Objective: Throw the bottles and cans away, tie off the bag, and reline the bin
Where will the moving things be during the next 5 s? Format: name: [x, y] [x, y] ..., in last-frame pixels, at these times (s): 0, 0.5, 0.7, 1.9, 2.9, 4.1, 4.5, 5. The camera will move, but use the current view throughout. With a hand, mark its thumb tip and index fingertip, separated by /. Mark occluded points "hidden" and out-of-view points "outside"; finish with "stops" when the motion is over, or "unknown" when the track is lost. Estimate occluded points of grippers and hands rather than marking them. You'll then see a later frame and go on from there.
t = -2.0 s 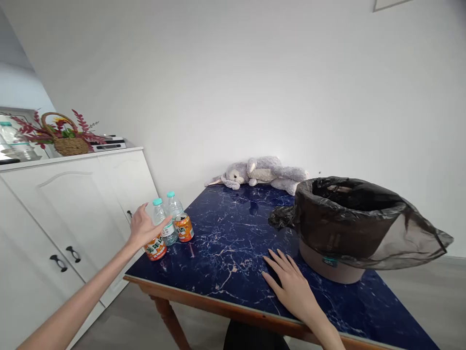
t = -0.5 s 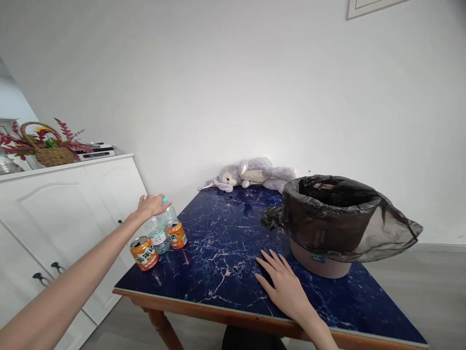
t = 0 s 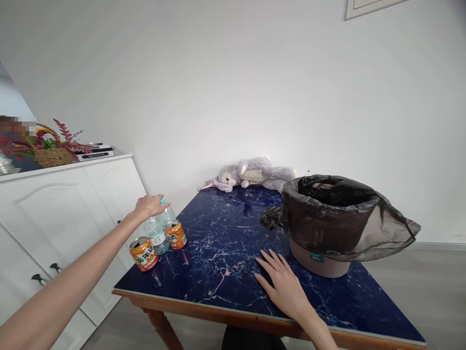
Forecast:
clear plastic bottle with teal cap: [168, 215] [167, 216] [166, 217] [168, 216] [210, 179] hidden hidden hidden
clear plastic bottle with teal cap: [157, 233] [157, 233] [157, 233] [157, 233] [157, 233] [153, 230] [191, 173] hidden
taupe plastic waste bin: [323, 233] [323, 233] [323, 233] [235, 234] stops
black trash bag: [339, 218] [339, 218] [339, 218] [231, 218] stops
left hand: [170, 203]/[162, 199] [167, 204]/[162, 200] [165, 205]/[162, 200] [168, 202]/[167, 202] [193, 161]/[197, 147] [153, 209]/[149, 208] [171, 162]/[170, 153] [198, 179]/[201, 176]
right hand: [255, 273]/[255, 257] [305, 219]/[295, 195] [310, 200]/[309, 187] [221, 219]/[232, 219] [291, 241]/[295, 223] [291, 244]/[292, 233] [291, 245]/[291, 235] [291, 245]/[291, 237]

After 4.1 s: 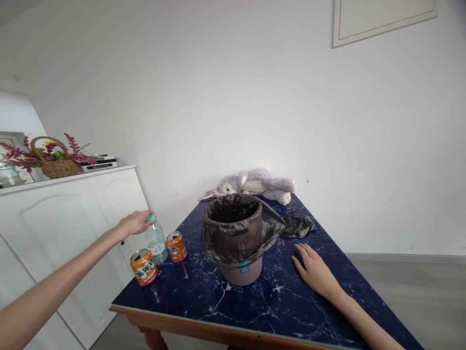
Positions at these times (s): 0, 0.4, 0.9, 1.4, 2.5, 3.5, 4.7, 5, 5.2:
clear plastic bottle with teal cap: [156, 241] [196, 187] hidden hidden hidden hidden hidden hidden hidden
orange soda can: [176, 248] [176, 248] [176, 248] [178, 248] [234, 212] stops
orange soda can: [144, 267] [144, 267] [144, 267] [144, 267] [145, 269] [242, 210] stops
left hand: [157, 221]/[153, 219] [179, 177]/[178, 168] [202, 192]/[205, 188] [182, 247]/[182, 230] [152, 277]/[160, 250] [213, 193]/[211, 187] [198, 251]/[205, 254] [199, 211]/[212, 221] [209, 207]/[213, 208]
right hand: [294, 257]/[294, 245] [294, 258]/[294, 247] [294, 258]/[294, 250] [294, 257]/[294, 250] [294, 257]/[293, 250] [294, 257]/[293, 251] [283, 229]/[273, 234] [266, 200]/[265, 203] [255, 195]/[259, 192]

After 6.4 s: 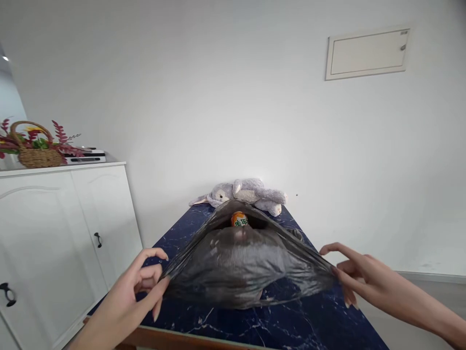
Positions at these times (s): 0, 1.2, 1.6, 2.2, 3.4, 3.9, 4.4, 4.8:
black trash bag: [242, 258] [246, 256] [247, 214] [242, 217] [234, 217] [231, 215] [242, 214] [244, 219]
left hand: [169, 274]/[164, 261] [198, 287]/[195, 252] [214, 214]/[221, 207] [218, 195]/[215, 194] [209, 206]/[217, 204] [224, 199]/[223, 181] [242, 218]/[238, 215] [236, 211]/[239, 214]
right hand: [330, 268]/[317, 253] [306, 279]/[301, 260] unknown

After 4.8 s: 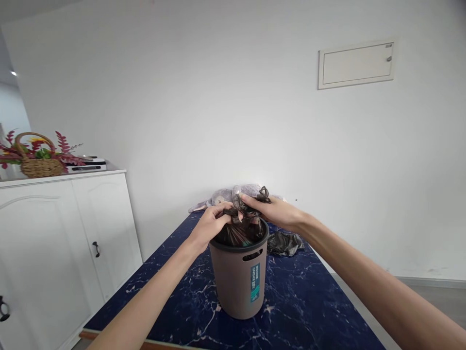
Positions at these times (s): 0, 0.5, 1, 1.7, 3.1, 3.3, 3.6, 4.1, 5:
black trash bag: [241, 226] [240, 227] [237, 224] [234, 227] [239, 228] [243, 230] [241, 229] [236, 229] [228, 231]
left hand: [234, 218]/[237, 221] [238, 211]/[242, 210] [223, 197]/[227, 206] [240, 207]/[237, 203] [237, 210]/[240, 219] [241, 218]/[243, 224] [245, 220]/[242, 232] [229, 205]/[230, 205] unknown
right hand: [238, 197]/[239, 216] [244, 198]/[254, 219] [253, 188]/[251, 194] [237, 193]/[229, 205] [216, 219]/[237, 230] [229, 202]/[231, 220] [243, 192]/[235, 214] [244, 217]/[243, 210] [242, 230]/[234, 226]

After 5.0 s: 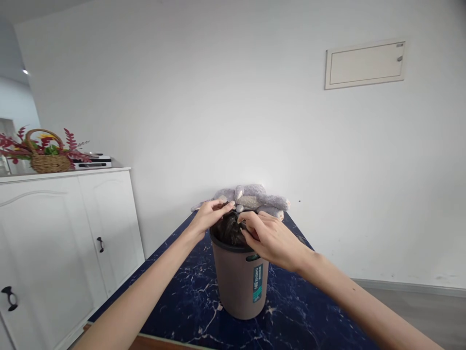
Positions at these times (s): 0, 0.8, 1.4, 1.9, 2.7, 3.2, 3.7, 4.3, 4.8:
taupe plastic waste bin: [242, 273] [242, 273] [242, 273] [242, 273] [242, 273] [242, 273] [242, 273] [242, 273] [238, 242]
black trash bag: [232, 230] [232, 231] [234, 217] [241, 211] [289, 226] [326, 237] [308, 271] [307, 276] [307, 276]
right hand: [246, 230]/[238, 226] [242, 235]/[236, 222] [239, 205]/[239, 207] [246, 203]/[247, 205] unknown

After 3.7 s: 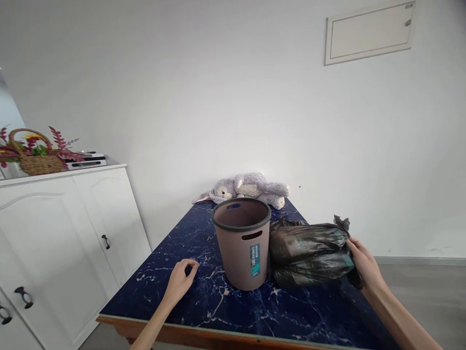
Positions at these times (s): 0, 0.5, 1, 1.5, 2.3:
taupe plastic waste bin: [244, 246] [244, 246] [240, 230] [241, 214] [241, 214]
black trash bag: [284, 227] [284, 227] [284, 227] [280, 227] [250, 234]
left hand: [197, 263]/[199, 266] [274, 316]/[280, 310] [265, 272]/[266, 261] [272, 252]/[273, 240] [231, 208]/[230, 207]
right hand: [340, 241]/[340, 242] [361, 270]/[366, 257] [313, 297]/[315, 311] stops

